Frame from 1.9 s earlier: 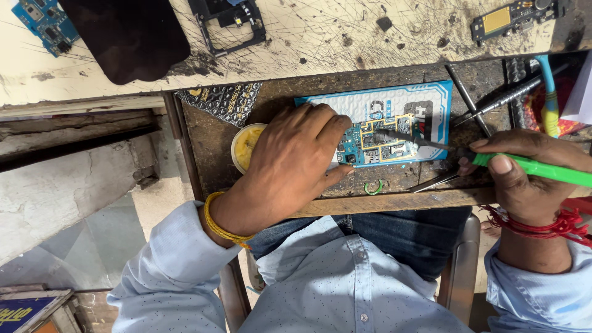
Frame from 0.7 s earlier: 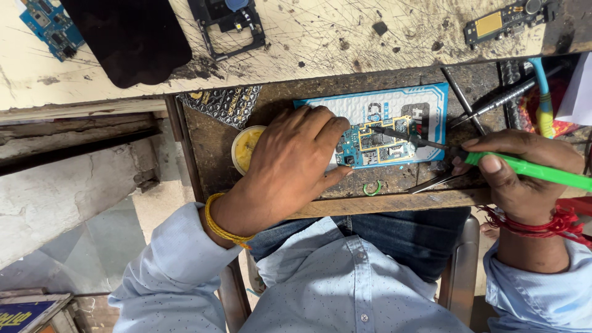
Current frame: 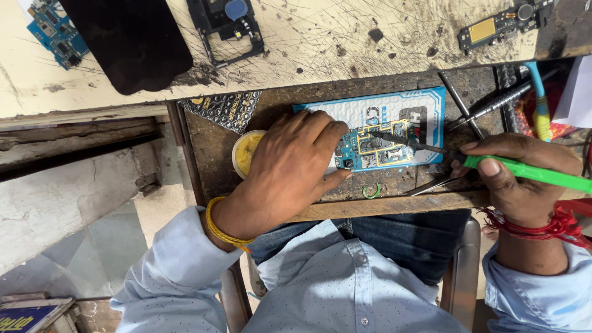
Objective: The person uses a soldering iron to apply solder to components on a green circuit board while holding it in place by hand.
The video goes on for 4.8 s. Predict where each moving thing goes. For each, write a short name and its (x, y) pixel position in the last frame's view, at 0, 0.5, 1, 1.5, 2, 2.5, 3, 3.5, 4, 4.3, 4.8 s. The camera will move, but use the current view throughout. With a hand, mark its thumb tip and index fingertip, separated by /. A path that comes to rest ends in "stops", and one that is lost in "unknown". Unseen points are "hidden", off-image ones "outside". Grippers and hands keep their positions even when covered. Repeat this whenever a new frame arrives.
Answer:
green-handled soldering iron: (475, 161) (473, 161) (472, 159) (474, 160) (474, 162) (475, 164) (475, 161) (463, 160) stops
right hand: (480, 157)/(478, 147) (477, 158)/(477, 144) (474, 157)/(474, 146) (479, 154)/(477, 144) (480, 154)/(479, 145) (482, 158)/(478, 150) (480, 155)/(479, 147) (463, 161)/(464, 147) stops

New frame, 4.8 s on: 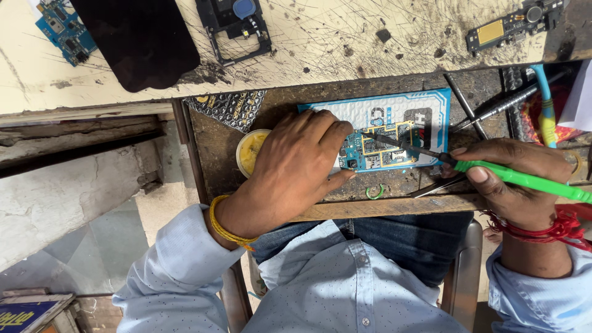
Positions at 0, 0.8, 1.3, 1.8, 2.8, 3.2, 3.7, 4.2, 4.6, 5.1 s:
right hand: (468, 165)/(467, 150) (470, 162)/(470, 147) (466, 164)/(468, 152) (473, 166)/(473, 154) (473, 164)/(474, 153) (471, 165)/(472, 155) (465, 175)/(462, 156) (465, 172)/(464, 155) (461, 173)/(462, 161) (459, 173)/(458, 157)

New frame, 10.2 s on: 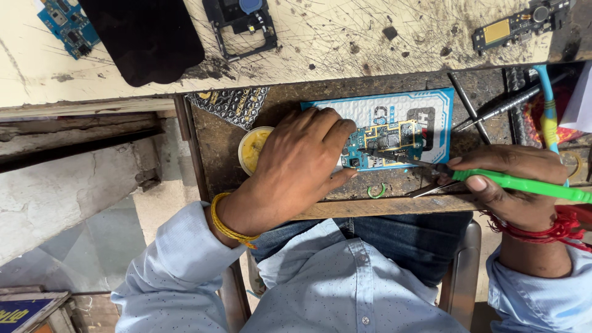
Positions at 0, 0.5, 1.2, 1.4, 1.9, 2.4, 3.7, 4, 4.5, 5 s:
green-handled soldering iron: (464, 175) (466, 176) (471, 175) (471, 174) (469, 173) (470, 172) (486, 169) (504, 158) (493, 129) (491, 138)
right hand: (466, 176)/(463, 161) (468, 175)/(466, 164) (472, 171)/(471, 160) (471, 171)/(471, 161) (470, 175)/(469, 161) (470, 174)/(468, 155) (493, 173)/(485, 158) (509, 161)/(501, 154) (482, 122)/(482, 122) (491, 137)/(489, 134)

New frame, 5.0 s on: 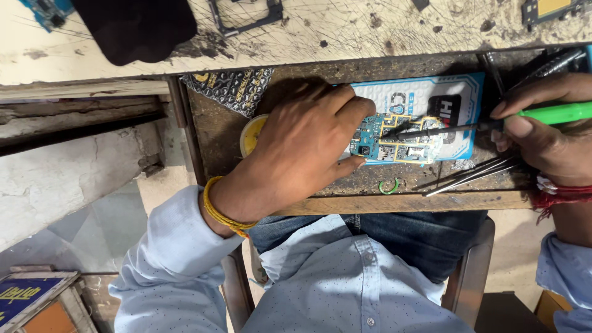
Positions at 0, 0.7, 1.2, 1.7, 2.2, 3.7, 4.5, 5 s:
right hand: (517, 119)/(513, 116) (505, 123)/(498, 117) (520, 129)/(500, 118) (516, 131)/(497, 115) (528, 133)/(500, 116) (505, 127)/(499, 121) stops

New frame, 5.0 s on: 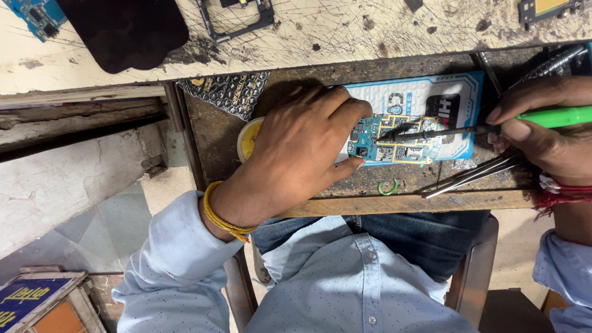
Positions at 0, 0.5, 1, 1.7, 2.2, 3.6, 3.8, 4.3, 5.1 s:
right hand: (514, 124)/(504, 116) (509, 121)/(502, 116) (509, 124)/(502, 118) (514, 121)/(504, 117) (506, 123)/(504, 115) (507, 127)/(503, 121) (502, 129)/(503, 124) (500, 125)/(501, 121) (497, 129)/(500, 122)

